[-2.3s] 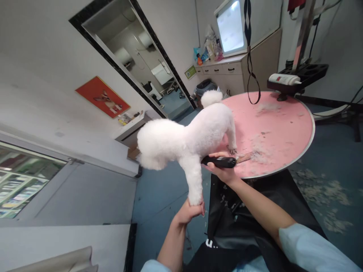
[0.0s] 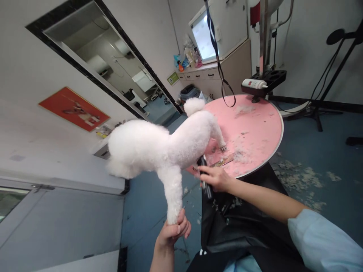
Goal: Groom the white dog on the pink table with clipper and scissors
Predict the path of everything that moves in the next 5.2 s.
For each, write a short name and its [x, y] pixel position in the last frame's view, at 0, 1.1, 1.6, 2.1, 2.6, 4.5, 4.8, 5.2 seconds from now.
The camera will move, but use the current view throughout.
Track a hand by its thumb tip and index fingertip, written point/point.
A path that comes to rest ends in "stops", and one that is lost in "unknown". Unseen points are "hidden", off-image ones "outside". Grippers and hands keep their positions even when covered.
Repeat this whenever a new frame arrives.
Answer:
black electric hair clipper: [205, 178] [217, 153] [217, 114] [188, 119] [185, 149] [265, 157] [249, 162] [224, 165]
fluffy white dog: [169, 148] [169, 149] [165, 150] [165, 149] [170, 148] [216, 112] [217, 110] [215, 108]
left hand: [180, 229]/[176, 225] [183, 226]/[179, 225] [185, 224]/[182, 223] [189, 221]/[186, 218] [196, 220]/[194, 214] [204, 148]/[203, 144] stops
right hand: [202, 177]/[199, 177] [212, 158]/[211, 157] [208, 123]/[208, 121] [183, 129]/[189, 125] [175, 158]/[183, 152] [234, 152]/[244, 145] [233, 160]/[241, 153] [216, 167]/[222, 160]

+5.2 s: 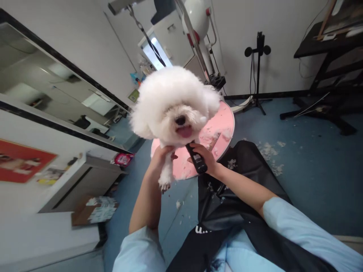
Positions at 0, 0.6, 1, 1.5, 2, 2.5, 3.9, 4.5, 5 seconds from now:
black electric hair clipper: [196, 158] [194, 170] [193, 172] [178, 168] [180, 170] [180, 178] [177, 171] [171, 165] [191, 168]
fluffy white dog: [175, 113] [176, 116] [178, 117] [180, 114] [185, 113] [179, 118] [177, 114] [175, 114] [174, 116]
left hand: [173, 148]/[173, 146] [171, 152]/[169, 149] [166, 158]/[164, 150] [149, 161]/[154, 161] [144, 162]/[147, 164] [136, 160]/[138, 163] [134, 167]/[139, 169] [139, 170]/[145, 171] [139, 172]/[146, 174]
right hand: [190, 162]/[193, 154] [188, 169]/[185, 163] [184, 171]/[182, 164] [176, 171]/[171, 164] [174, 175]/[170, 171] [174, 175]/[170, 177] [170, 167]/[166, 167] [171, 166]/[166, 157] [186, 172]/[183, 166]

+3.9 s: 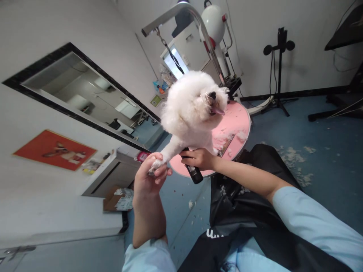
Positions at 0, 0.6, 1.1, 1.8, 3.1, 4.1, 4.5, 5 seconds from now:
black electric hair clipper: [191, 166] [185, 161] [204, 165] [213, 151] [225, 125] [215, 146] [219, 139] [203, 143]
fluffy white dog: [192, 113] [191, 113] [190, 115] [189, 117] [193, 118] [196, 118] [200, 117] [205, 115]
left hand: [156, 158]/[160, 160] [161, 160]/[165, 162] [160, 162]/[165, 165] [171, 170]/[172, 175] [196, 180]/[196, 181] [206, 181]/[209, 182] [213, 177]/[217, 178] [217, 174]/[223, 172]
right hand: [185, 162]/[181, 162] [186, 162]/[181, 153] [199, 169]/[197, 163] [208, 156]/[207, 149] [215, 125]/[220, 125] [213, 145]/[216, 145] [208, 145]/[217, 137] [195, 156]/[199, 148]

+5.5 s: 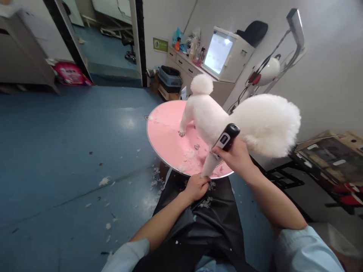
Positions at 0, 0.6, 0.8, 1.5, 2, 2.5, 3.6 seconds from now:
black electric hair clipper: [223, 142] [215, 139] [214, 136] [209, 145] [211, 156] [248, 148] [204, 157]
fluffy white dog: [233, 127] [239, 128] [239, 127] [237, 127] [237, 127] hidden [242, 131]
left hand: [206, 182]/[210, 182] [213, 185]/[214, 183] [213, 184]/[215, 183] [214, 184]/[217, 183] [213, 185]/[218, 185] unknown
right hand: [214, 147]/[223, 138] [205, 140]/[215, 127] [205, 139]/[215, 128] [200, 150]/[210, 139] [205, 160]/[213, 150] [223, 155]/[235, 143] [208, 158]/[200, 155]

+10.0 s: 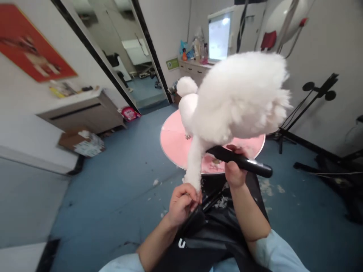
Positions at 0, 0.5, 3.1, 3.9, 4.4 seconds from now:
black electric hair clipper: [238, 161] [226, 152] [228, 151] [214, 132] [196, 119]
fluffy white dog: [224, 110] [225, 108] [177, 110] [181, 102] [183, 96]
left hand: [194, 198]/[194, 202] [195, 199]/[192, 203] [204, 122]/[205, 130] [189, 130]/[182, 131] [183, 136]/[174, 136]
right hand: [230, 160]/[235, 152] [224, 150]/[223, 149] [222, 148]/[223, 150] [214, 128]/[213, 134] [194, 113]/[195, 120]

